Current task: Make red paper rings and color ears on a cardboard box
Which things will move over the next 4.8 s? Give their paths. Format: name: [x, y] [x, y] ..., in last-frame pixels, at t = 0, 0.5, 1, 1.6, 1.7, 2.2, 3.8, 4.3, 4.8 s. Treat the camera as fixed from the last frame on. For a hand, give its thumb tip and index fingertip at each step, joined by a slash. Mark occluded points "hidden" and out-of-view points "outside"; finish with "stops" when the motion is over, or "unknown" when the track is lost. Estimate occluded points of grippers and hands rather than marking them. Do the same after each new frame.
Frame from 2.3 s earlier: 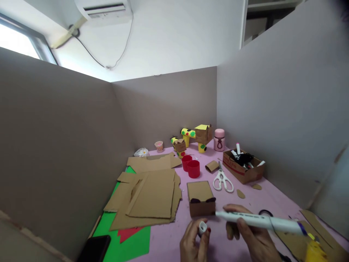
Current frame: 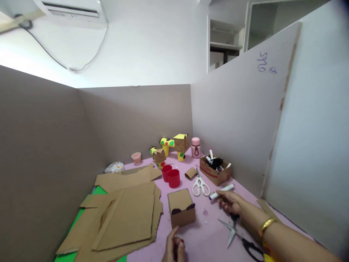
cardboard box with purple ears: [182, 207] [182, 207] [181, 208] [176, 211] [175, 212] [177, 212] stops
right hand: [215, 186]/[213, 184] [201, 207]/[202, 198] [187, 223]/[191, 187] [189, 209]/[187, 189] [189, 208]/[186, 191] [190, 207]/[187, 192] [188, 230]/[188, 193] [189, 230]/[186, 193] unknown

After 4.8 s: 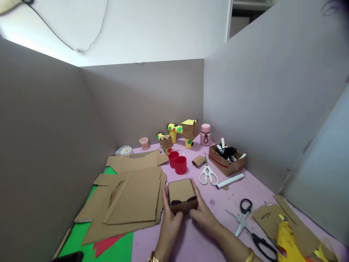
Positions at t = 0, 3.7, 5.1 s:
cardboard box with purple ears: [182, 196] [183, 198] [182, 218]
left hand: [179, 213]/[162, 187] [179, 219]/[165, 186] [161, 220]/[171, 204]

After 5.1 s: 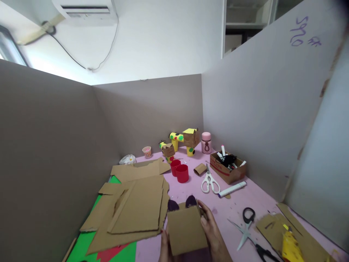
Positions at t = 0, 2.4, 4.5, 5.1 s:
cardboard box with purple ears: [185, 226] [189, 236] [186, 229] [183, 232]
right hand: [204, 217]/[199, 202] [203, 220]/[198, 207] [199, 225]/[196, 203] [194, 237]/[196, 204]

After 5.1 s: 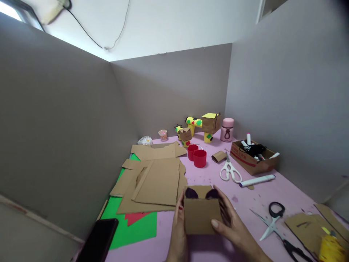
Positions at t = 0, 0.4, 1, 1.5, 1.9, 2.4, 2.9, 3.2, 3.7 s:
cardboard box with purple ears: [202, 211] [203, 206] [195, 198] [199, 203] [203, 208] [205, 207] [207, 207] [207, 203] [205, 201]
left hand: [178, 204]/[185, 191] [196, 209]/[186, 190] [188, 200]/[184, 188] [191, 205]/[185, 189] [196, 211]/[187, 192] [202, 213]/[188, 192] [204, 213]/[186, 189] [206, 213]/[184, 186] [204, 210]/[185, 186]
right hand: [215, 218]/[215, 188] [216, 213]/[214, 185] [239, 182]/[234, 179] [221, 199]/[218, 188] [215, 213]/[215, 189] [217, 214]/[215, 189] [217, 211]/[215, 187] [228, 191]/[224, 181] [247, 191]/[248, 185]

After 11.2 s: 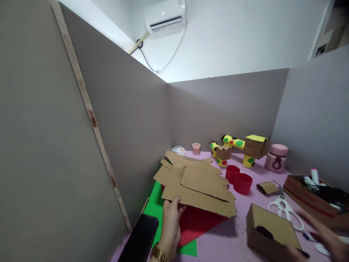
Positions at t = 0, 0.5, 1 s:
stack of cardboard sheets: [196, 186] [198, 184] [213, 167]
red paper sheet: [197, 221] [197, 221] [189, 204]
left hand: [178, 197]/[177, 192] [201, 215]/[193, 196] [176, 247]/[174, 222]

